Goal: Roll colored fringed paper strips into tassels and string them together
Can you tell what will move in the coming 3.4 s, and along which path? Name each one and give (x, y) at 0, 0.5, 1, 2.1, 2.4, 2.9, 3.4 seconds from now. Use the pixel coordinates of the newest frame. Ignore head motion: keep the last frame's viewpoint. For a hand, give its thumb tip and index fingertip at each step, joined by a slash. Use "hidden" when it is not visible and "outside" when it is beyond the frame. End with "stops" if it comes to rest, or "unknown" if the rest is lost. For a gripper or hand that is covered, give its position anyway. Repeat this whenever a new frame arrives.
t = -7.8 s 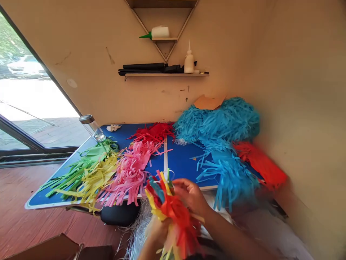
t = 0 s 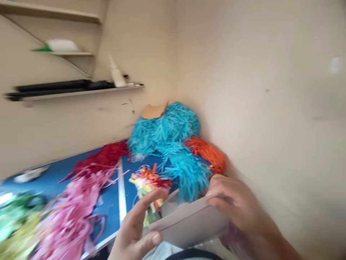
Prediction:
white printed card: (189, 222) outside outside outside outside outside outside
left hand: (157, 226)/(157, 195) (62, 254)/(75, 251) (58, 254)/(75, 247) (116, 230)/(119, 234) (115, 229)/(119, 245) outside outside
right hand: (210, 197)/(210, 204) (77, 255)/(77, 255) outside/(87, 256) (134, 224)/(133, 211) (126, 231)/(119, 231) outside outside

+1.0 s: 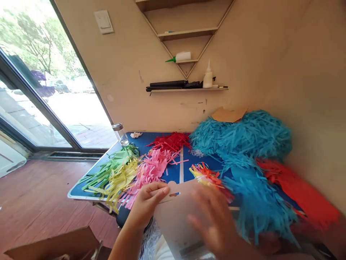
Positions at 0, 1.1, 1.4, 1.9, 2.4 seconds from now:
white printed card: (180, 219) (209, 215) (205, 217) (191, 226) outside
left hand: (170, 186)/(171, 189) (197, 197)/(198, 202) (199, 196)/(199, 210) (179, 200)/(183, 220) (135, 241)/(140, 239)
right hand: (188, 215)/(185, 200) (211, 203)/(216, 192) (204, 204)/(200, 200) (206, 258)/(196, 235) outside

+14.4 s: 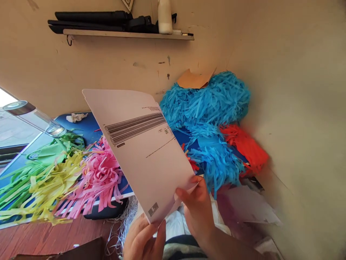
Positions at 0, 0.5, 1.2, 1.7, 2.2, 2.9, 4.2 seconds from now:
white printed card: (145, 150) (146, 151) (171, 161) (186, 231) (183, 211) (180, 207) (179, 205)
left hand: (159, 223)/(161, 224) (167, 218)/(159, 209) (159, 213)/(170, 226) (173, 212)/(171, 220) (166, 199)/(173, 197) (154, 193)/(159, 187) (163, 191)/(165, 188)
right hand: (179, 190)/(192, 182) (178, 190)/(194, 184) (176, 206)/(164, 204) (179, 202)/(181, 192) (198, 174)/(203, 176) (192, 182)/(194, 183) (189, 180)/(184, 183)

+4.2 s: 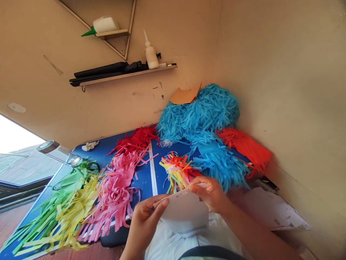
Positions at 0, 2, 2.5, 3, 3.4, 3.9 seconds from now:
white printed card: (184, 211) hidden hidden (228, 234) (224, 241) (218, 239)
brown paper sheet: (185, 95) (182, 72) (224, 218) (204, 209) (209, 216) (196, 214)
right hand: (189, 186)/(187, 190) (202, 77)/(200, 79) (257, 213)/(259, 218) (222, 198)/(213, 197) (192, 206)/(190, 211) (185, 209)/(185, 209)

